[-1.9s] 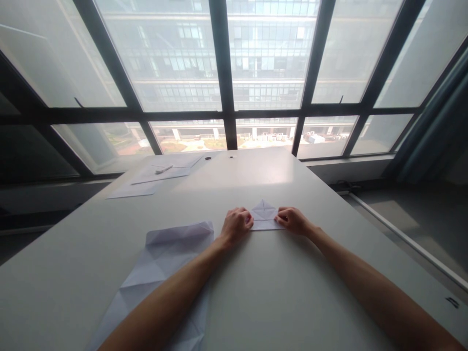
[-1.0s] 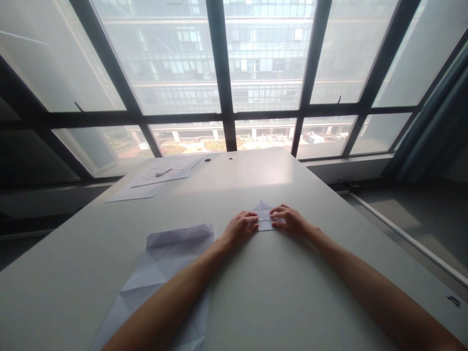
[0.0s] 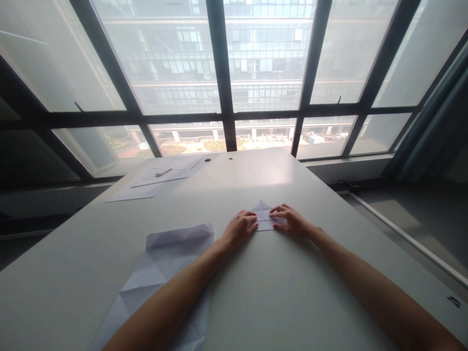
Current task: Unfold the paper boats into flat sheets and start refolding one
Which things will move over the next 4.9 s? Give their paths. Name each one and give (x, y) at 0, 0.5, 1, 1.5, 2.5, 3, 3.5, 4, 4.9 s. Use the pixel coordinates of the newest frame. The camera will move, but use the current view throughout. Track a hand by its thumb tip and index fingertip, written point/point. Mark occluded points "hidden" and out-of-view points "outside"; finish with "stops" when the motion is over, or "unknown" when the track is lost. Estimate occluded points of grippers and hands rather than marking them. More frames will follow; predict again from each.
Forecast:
right hand: (274, 226)/(268, 218) (274, 226)/(267, 217) (275, 223)/(270, 216) (275, 222)/(270, 212) (274, 220)/(270, 222) (271, 225)/(265, 225) (271, 221)/(266, 219) (271, 222)/(268, 224) (271, 225)/(271, 229)

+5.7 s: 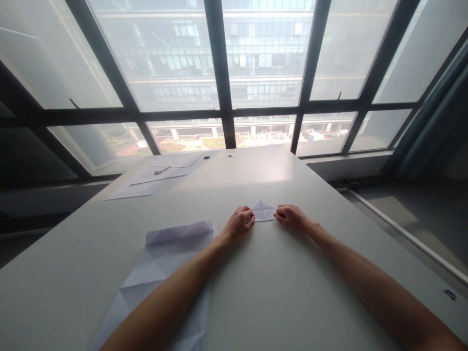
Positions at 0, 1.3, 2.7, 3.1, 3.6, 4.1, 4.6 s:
left hand: (254, 217)/(256, 222) (255, 220)/(260, 220) (256, 221)/(259, 213) (252, 217)/(250, 209) stops
right hand: (276, 215)/(284, 221) (274, 220)/(268, 221) (273, 216)/(278, 212) stops

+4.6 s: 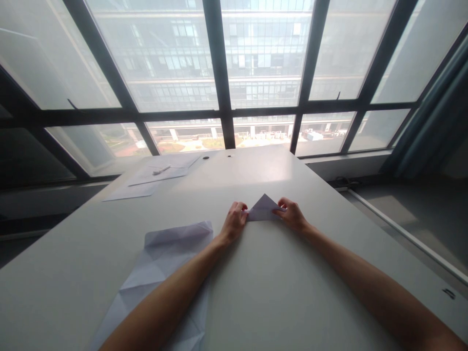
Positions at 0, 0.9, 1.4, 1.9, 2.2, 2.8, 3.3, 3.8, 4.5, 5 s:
right hand: (274, 210)/(279, 209) (275, 209)/(279, 208) (275, 208)/(279, 207) (275, 207)/(280, 207) (275, 206)/(281, 207) (275, 207)/(281, 208) (275, 206)/(282, 207) (275, 206)/(281, 207) (279, 202)/(280, 199) (282, 204)/(281, 198)

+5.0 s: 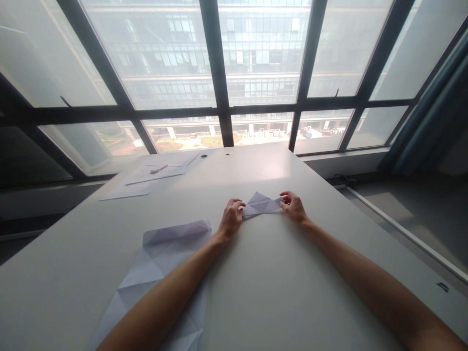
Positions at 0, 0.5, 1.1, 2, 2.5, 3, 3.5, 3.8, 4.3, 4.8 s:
folded white paper triangle: (260, 205) (260, 208) (256, 208) (253, 213) stops
left hand: (241, 209)/(247, 208) (251, 215)/(258, 210) (258, 223)/(263, 216) (253, 218)/(260, 220) (250, 219)/(262, 221) (251, 219)/(262, 221) (252, 219)/(264, 218) (252, 219)/(264, 218) (254, 221)/(265, 214) (255, 221)/(265, 208)
right hand: (280, 202)/(279, 196) (276, 206)/(274, 200) (277, 206)/(276, 207) (270, 211)/(267, 209) (274, 205)/(273, 209) (274, 215)/(267, 218) (268, 217)/(266, 219) (267, 219)/(266, 217) (271, 210)/(268, 211) (272, 204)/(264, 202)

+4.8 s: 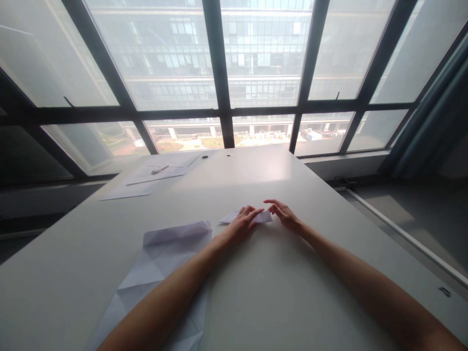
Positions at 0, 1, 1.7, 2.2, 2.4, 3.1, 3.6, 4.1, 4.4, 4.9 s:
left hand: (256, 223)/(265, 210) (257, 225)/(267, 224) (258, 226)/(263, 217) (257, 226)/(263, 218) (257, 225)/(261, 217) (258, 230)/(266, 231) (258, 227)/(263, 218) (255, 227)/(258, 222) (254, 226)/(259, 221) (259, 228)/(264, 228)
right hand: (272, 205)/(265, 203) (269, 217)/(266, 213) (270, 210)/(267, 221) (265, 220)/(267, 230) (265, 223)/(260, 219) (267, 220)/(263, 218) (269, 212)/(267, 216) (270, 223)/(265, 231) (272, 223)/(264, 231) (274, 215)/(267, 218)

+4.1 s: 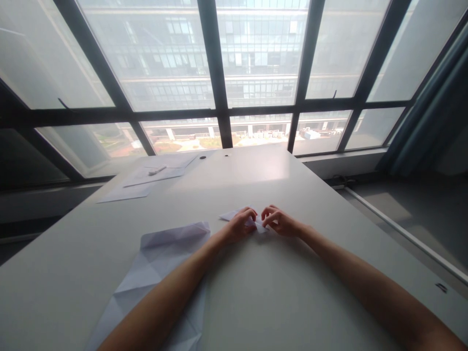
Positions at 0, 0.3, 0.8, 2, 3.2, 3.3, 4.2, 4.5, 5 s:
left hand: (253, 227)/(256, 222) (253, 227)/(257, 221) (257, 228)/(262, 228) (255, 227)/(258, 220) (255, 229)/(258, 231) (254, 229)/(259, 231) (250, 232)/(265, 235) (249, 220)/(257, 215) (246, 218)/(248, 200)
right hand: (268, 223)/(263, 231) (270, 223)/(262, 231) (272, 215)/(265, 218) (267, 216)/(265, 221) (274, 227)/(266, 234) (272, 226)/(265, 232) (268, 218)/(263, 217) (265, 223)/(263, 219) (270, 213)/(269, 214)

